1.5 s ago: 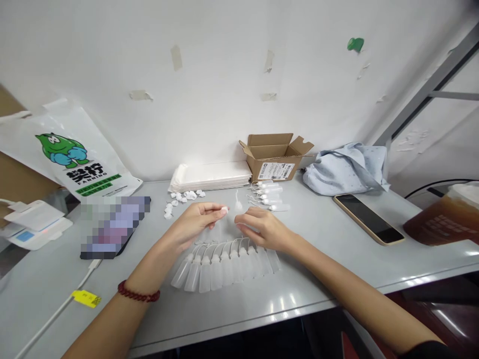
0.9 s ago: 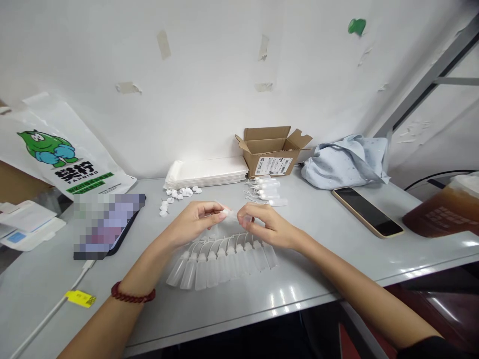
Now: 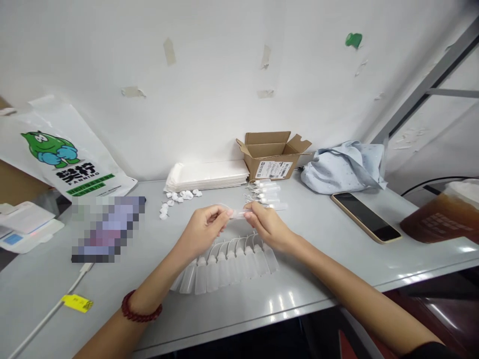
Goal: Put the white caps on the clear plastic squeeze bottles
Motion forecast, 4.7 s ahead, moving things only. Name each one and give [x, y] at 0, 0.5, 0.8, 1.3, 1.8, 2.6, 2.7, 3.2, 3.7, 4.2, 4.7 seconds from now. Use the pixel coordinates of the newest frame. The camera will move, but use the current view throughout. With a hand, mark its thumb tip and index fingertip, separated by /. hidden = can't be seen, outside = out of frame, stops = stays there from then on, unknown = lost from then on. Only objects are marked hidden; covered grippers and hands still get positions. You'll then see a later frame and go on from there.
clear plastic squeeze bottle: [239, 214] [240, 214] [241, 213] [239, 214] [243, 215] [244, 218] [241, 215] [241, 218] [248, 201] [270, 190] [277, 194]
small white cap: [230, 213] [230, 213] [231, 213] [229, 214] [234, 217] [234, 221] [232, 218] [233, 218] [239, 202] [258, 190] [263, 192]
left hand: [233, 210]/[227, 228] [236, 215]/[234, 218] [232, 209]/[231, 228] [233, 210]/[231, 231] [236, 217]/[234, 229] [239, 222]/[234, 232] [238, 217]/[234, 228] [238, 217]/[230, 240] [213, 210]/[212, 218] [162, 214]/[160, 218] [171, 213]/[172, 213]
right hand: [244, 212]/[245, 220] [244, 210]/[247, 221] [244, 211]/[246, 218] [245, 209]/[246, 220] [245, 206]/[244, 217] [246, 203]/[241, 217] [245, 207]/[239, 213] [243, 210]/[241, 220] [253, 197]/[249, 202] [272, 191]/[268, 188] [272, 194]/[270, 193]

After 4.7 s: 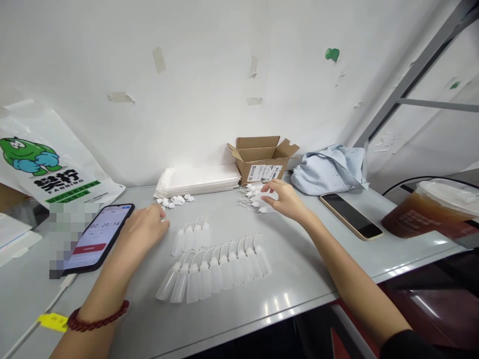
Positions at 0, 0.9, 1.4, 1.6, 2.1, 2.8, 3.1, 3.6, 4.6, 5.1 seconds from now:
clear plastic squeeze bottle: [263, 262] [268, 247] [241, 222] [241, 221] [234, 219] [233, 216] [233, 219] [234, 218] [237, 220] [238, 225]
small white cap: [163, 220] [215, 223] [224, 222] [225, 223] [224, 219] [222, 215] [223, 220] [225, 218] [227, 219] [229, 229]
left hand: [164, 219]/[165, 219] [220, 222]/[218, 221] [229, 224]/[226, 221] [228, 224]/[227, 222] [227, 220]/[225, 216] [225, 218]/[225, 215] [224, 220]/[226, 219] [226, 217]/[228, 220] [228, 215]/[228, 232] [230, 233]/[228, 237]
right hand: [264, 197]/[263, 196] [264, 247]/[280, 250] [236, 226]/[237, 223] [236, 227]/[237, 224] [235, 226]/[227, 218] [236, 222]/[226, 212] [236, 220]/[227, 216] [237, 218]/[230, 213] [240, 207]/[240, 216] [237, 207]/[240, 219]

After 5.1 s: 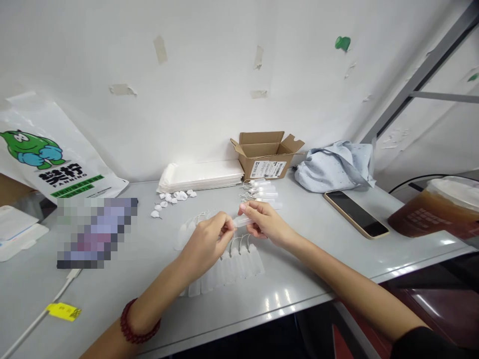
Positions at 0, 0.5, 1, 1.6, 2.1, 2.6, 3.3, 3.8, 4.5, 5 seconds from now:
clear plastic squeeze bottle: [240, 221] [242, 219] [241, 219] [235, 219] [237, 217] [236, 220] [241, 224] [240, 219] [265, 174] [265, 179]
small white cap: [231, 224] [231, 219] [230, 221] [225, 219] [229, 217] [227, 221] [231, 224] [230, 220] [254, 174] [254, 179]
left hand: [232, 229]/[230, 232] [239, 222]/[236, 233] [236, 221]/[230, 238] [233, 214]/[226, 235] [233, 214]/[230, 232] [235, 217]/[226, 237] [233, 220]/[227, 238] [231, 214]/[221, 238] [163, 207]/[166, 211] [159, 220]/[166, 218]
right hand: [240, 203]/[242, 215] [242, 202]/[243, 214] [240, 206]/[243, 216] [237, 220]/[231, 219] [239, 213]/[236, 224] [238, 215]/[241, 231] [239, 213]/[238, 237] [238, 217]/[235, 225] [269, 177]/[267, 172] [267, 181]/[265, 177]

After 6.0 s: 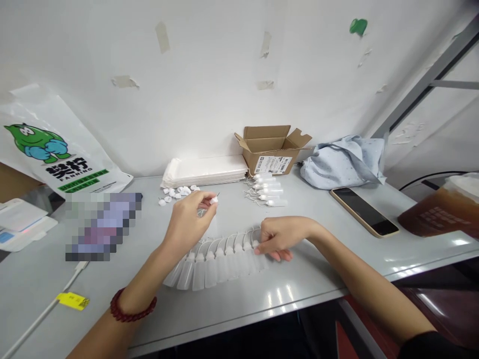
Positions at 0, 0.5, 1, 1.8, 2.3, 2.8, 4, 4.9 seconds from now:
clear plastic squeeze bottle: [261, 257] [263, 229] [242, 214] [241, 222] [238, 208] [240, 212] [245, 214] [242, 211]
small white cap: [214, 200] [222, 203] [226, 207] [236, 210] [228, 205] [230, 212] [236, 217] [234, 214]
left hand: [215, 203]/[216, 199] [225, 206]/[220, 191] [231, 209]/[228, 203] [237, 213]/[236, 206] [232, 207]/[229, 204] [236, 213]/[231, 223] [243, 220]/[242, 226] [238, 217]/[235, 227]
right hand: [257, 254]/[280, 262] [260, 225]/[273, 234] [239, 215]/[242, 217] [241, 226]/[243, 227] [242, 209]/[237, 211] [244, 207]/[240, 212] [248, 197]/[249, 215] [248, 200]/[247, 209]

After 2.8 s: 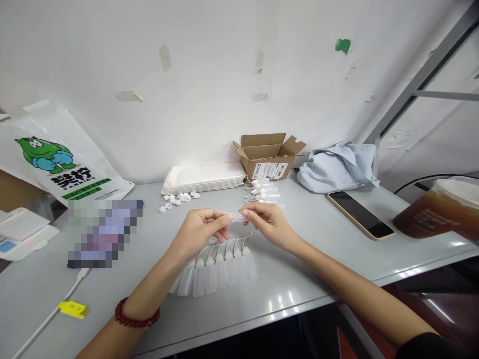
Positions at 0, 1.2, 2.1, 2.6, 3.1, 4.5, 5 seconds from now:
clear plastic squeeze bottle: [238, 217] [243, 219] [241, 216] [243, 214] [241, 212] [265, 183] [265, 183]
small white cap: [229, 217] [235, 222] [232, 219] [231, 217] [230, 215] [254, 183] [254, 183]
small white cap: hidden hidden hidden hidden hidden [165, 198] [162, 207]
left hand: [235, 218]/[230, 229] [242, 225]/[240, 231] [237, 222]/[234, 232] [234, 213]/[228, 234] [235, 215]/[232, 232] [161, 198]/[164, 198] [163, 208]/[165, 205]
right hand: [242, 212]/[238, 217] [246, 203]/[247, 220] [246, 206]/[246, 214] [243, 215]/[239, 210] [245, 212]/[241, 210] [273, 182]/[270, 180] [268, 185]/[267, 181]

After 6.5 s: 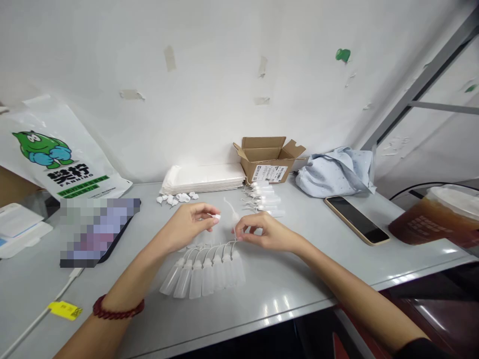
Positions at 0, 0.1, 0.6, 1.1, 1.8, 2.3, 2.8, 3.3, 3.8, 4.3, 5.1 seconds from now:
small white cap: [217, 216] [223, 217] [224, 219] [225, 217] [225, 216] [226, 216] [228, 216] [227, 215] [229, 218] stops
left hand: [220, 218]/[221, 216] [224, 218]/[226, 214] [226, 218]/[226, 220] [226, 219]/[226, 214] [229, 216]/[230, 222] [230, 216]/[232, 220] [230, 218]/[233, 220] [229, 216]/[231, 216] [230, 218]/[232, 227] [229, 217]/[225, 234] [233, 217]/[231, 237]
right hand: [243, 236]/[238, 241] [242, 239]/[237, 245] [244, 232]/[239, 236] [240, 225]/[245, 224] [241, 225]/[245, 225] [238, 235]/[237, 221] [239, 221]/[237, 227] [236, 225]/[238, 230] [239, 217]/[243, 240] [237, 224]/[238, 231] [240, 216]/[240, 223]

